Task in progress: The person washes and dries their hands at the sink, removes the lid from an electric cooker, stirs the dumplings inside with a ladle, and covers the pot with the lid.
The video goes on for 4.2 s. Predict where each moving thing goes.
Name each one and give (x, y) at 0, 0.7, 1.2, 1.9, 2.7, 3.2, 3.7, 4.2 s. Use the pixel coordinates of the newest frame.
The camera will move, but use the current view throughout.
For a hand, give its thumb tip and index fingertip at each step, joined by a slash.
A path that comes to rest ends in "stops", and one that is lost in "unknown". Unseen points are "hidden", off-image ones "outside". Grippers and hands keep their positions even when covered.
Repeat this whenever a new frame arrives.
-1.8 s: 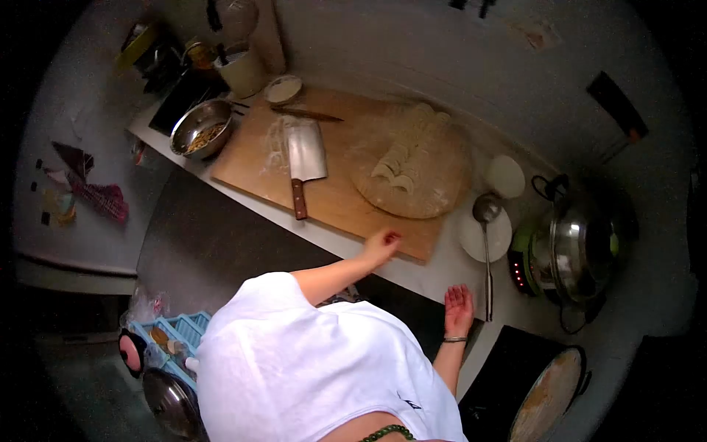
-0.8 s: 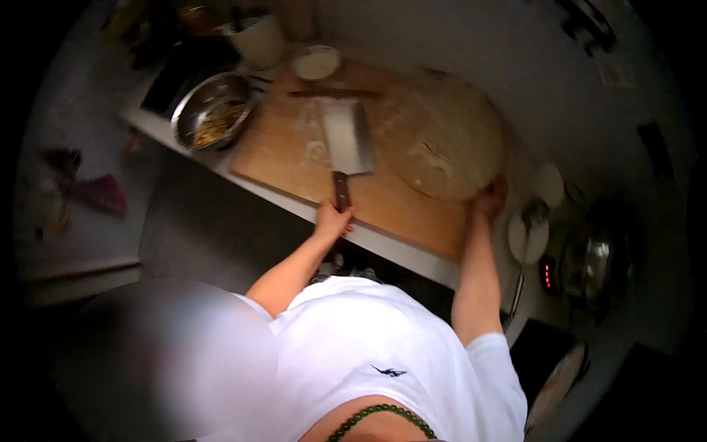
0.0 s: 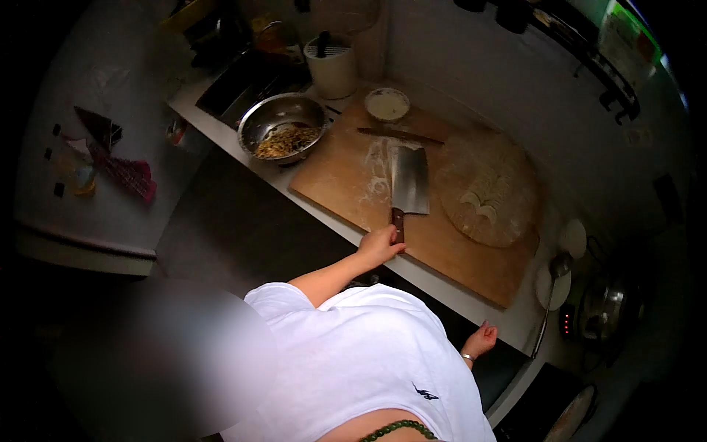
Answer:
left hand: (405, 246)/(392, 241) (407, 287)/(428, 271) (332, 265)/(348, 254) (361, 351)/(412, 350) (463, 419)/(473, 418) (471, 428)/(459, 426) (489, 440)/(489, 433) (530, 432)/(512, 430)
right hand: (488, 320)/(486, 329) (383, 275)/(395, 233) (336, 277)/(343, 261) (346, 308)/(397, 289) (447, 422)/(454, 416) outside/(436, 437) outside outside

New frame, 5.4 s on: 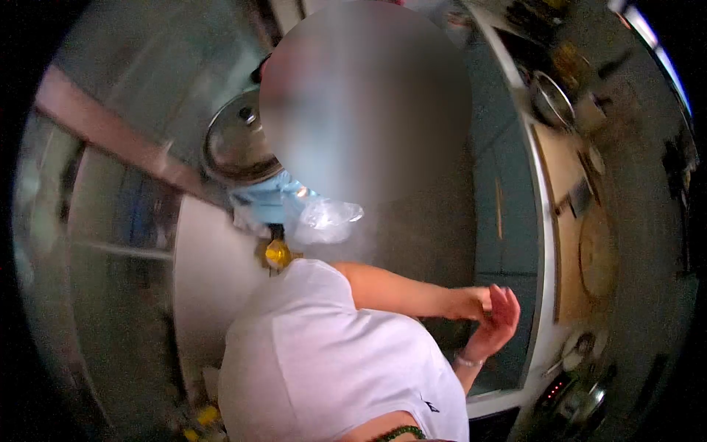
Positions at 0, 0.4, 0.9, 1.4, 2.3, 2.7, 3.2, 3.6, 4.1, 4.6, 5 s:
left hand: (483, 330)/(503, 315) (495, 305)/(507, 310) (509, 302)/(512, 311) (544, 295)/(554, 285) (585, 236)/(589, 246) (591, 211)/(594, 232) (586, 223)/(580, 260) (600, 241)/(604, 252) (574, 283)/(572, 284) (584, 278)/(588, 280) (591, 243)/(590, 257)
right hand: (512, 334)/(508, 294) (495, 318)/(515, 298) (502, 304)/(515, 290) (577, 289)/(585, 253) (591, 210)/(602, 209) (569, 211)/(581, 199) (570, 241)/(568, 245) (615, 262)/(609, 243) (605, 281)/(590, 284) (599, 250)/(592, 238) (595, 231)/(603, 226)

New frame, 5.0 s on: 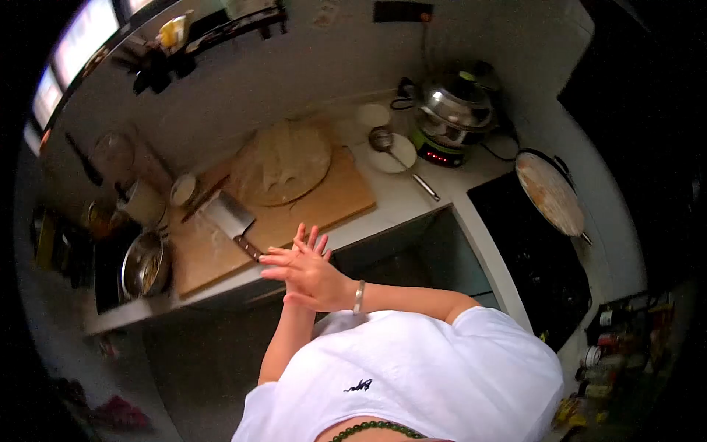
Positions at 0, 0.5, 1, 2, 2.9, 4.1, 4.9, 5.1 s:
steel ladle: (401, 161) (401, 161) (401, 161) (401, 161) (404, 152) (416, 162) (405, 156) (406, 155)
left hand: (290, 244)/(303, 226) (317, 238)/(335, 224) (346, 241)/(352, 240) (399, 193)/(402, 197) (392, 143)/(396, 147) (389, 158)/(391, 161) (370, 150)/(372, 154) (349, 131)/(348, 134)
right hand: (286, 297)/(271, 270) (378, 243)/(382, 220) (416, 254)/(422, 238) (436, 186)/(420, 190) (424, 191)/(423, 189) (442, 191)/(443, 187) (434, 179)/(439, 170) (439, 170)/(444, 161)

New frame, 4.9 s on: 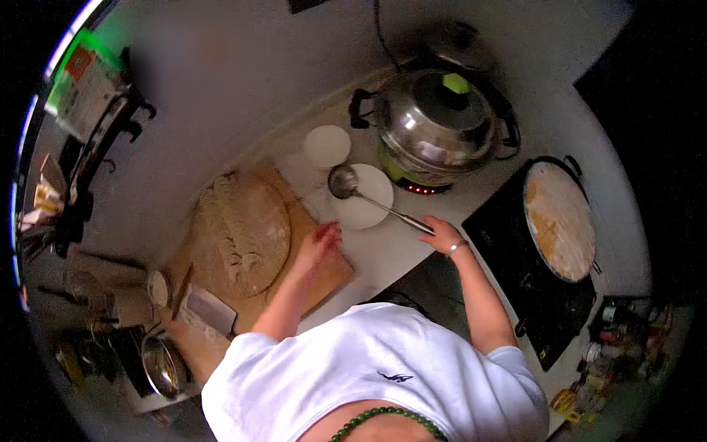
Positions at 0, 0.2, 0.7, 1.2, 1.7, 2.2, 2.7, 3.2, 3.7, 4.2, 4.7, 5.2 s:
small white bowl: (327, 146) (327, 146) (326, 146) (316, 171) (401, 244) (489, 251) (522, 230) (524, 225) (529, 230) (523, 238) (522, 246) (521, 247)
left hand: (330, 226)/(334, 222) (301, 175)/(301, 173) (310, 146)/(315, 153) (293, 162)/(292, 168) (380, 227)/(380, 235) (448, 237)/(451, 231) (447, 219)/(450, 215) (446, 205)/(449, 202) (423, 111)/(425, 103) (469, 57)/(488, 46) (460, 79)/(480, 69) (450, 86)/(470, 77)
right hand: (419, 238)/(425, 217) (424, 228)/(430, 210) (426, 234)/(428, 225) (365, 224)/(365, 208) (429, 262)/(423, 252) (511, 279)/(501, 257) (539, 254)/(531, 238) (543, 245)/(532, 231) (548, 250)/(537, 236) (541, 259)/(533, 244) (538, 269)/(531, 253) (538, 271)/(532, 254)

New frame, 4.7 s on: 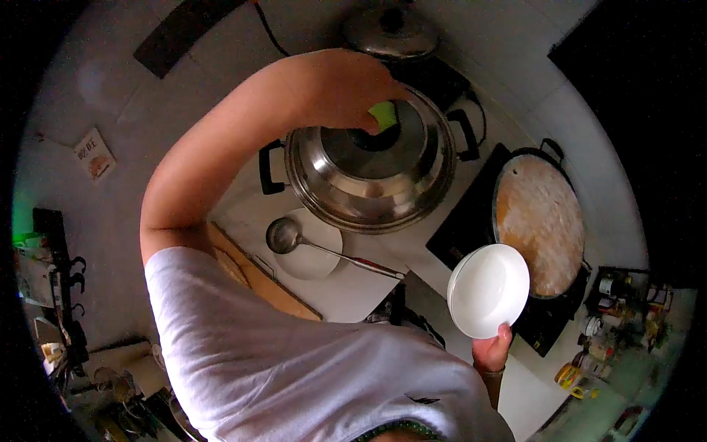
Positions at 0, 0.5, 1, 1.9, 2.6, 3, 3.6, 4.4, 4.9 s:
small white bowl: (488, 291) (487, 293) (485, 299) (481, 309) (483, 320) (484, 311) (483, 293) (459, 153) (428, 120)
steel lid with green knob: (370, 157) (370, 157) (370, 157) (370, 157) (370, 157) (370, 157) (373, 149) (291, 26) (283, 7)
left hand: (371, 122)/(402, 91) (361, 128)/(391, 103) (341, 107)/(362, 81) (385, 149)/(400, 103) (405, 93)/(398, 61) (372, 72)/(382, 47) (380, 103)/(381, 68) (177, 43)/(216, 61) (126, 43)/(169, 41)

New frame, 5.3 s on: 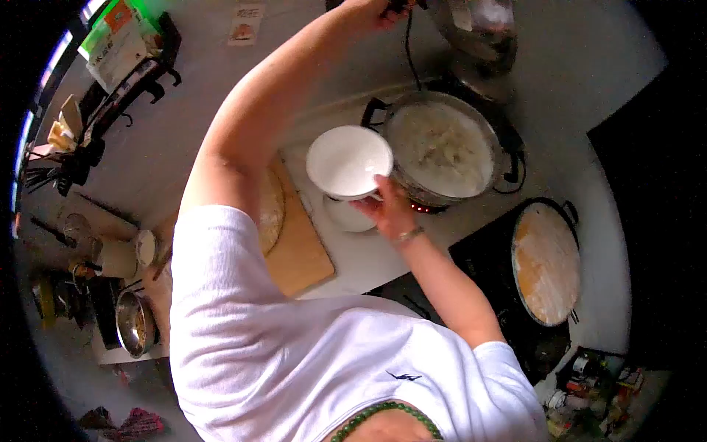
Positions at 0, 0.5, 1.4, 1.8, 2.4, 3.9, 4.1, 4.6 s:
steel ladle: (374, 213) (374, 213) (374, 213) (374, 213) (394, 232) (471, 147) (510, 133) (507, 174)
small white bowl: (349, 162) (319, 136) (325, 132) stops
steel lid with green knob: (473, 31) (444, 27) (440, 58) (420, 43) (423, 35) (453, 52) (444, 48) (444, 53)
left hand: outside outside/(381, 17) (373, 16)/(390, 33) (367, 20)/(382, 38) (357, 4)/(374, 23) outside/(416, 23) (389, 4)/(401, 21) (398, 5)/(412, 26)
right hand: (381, 174)/(371, 169) (333, 141)/(334, 145) (389, 229)/(397, 216) (407, 256)/(424, 231) (416, 292)/(413, 291) (492, 175)/(487, 159) (550, 184)/(541, 166) (543, 200)/(533, 189)

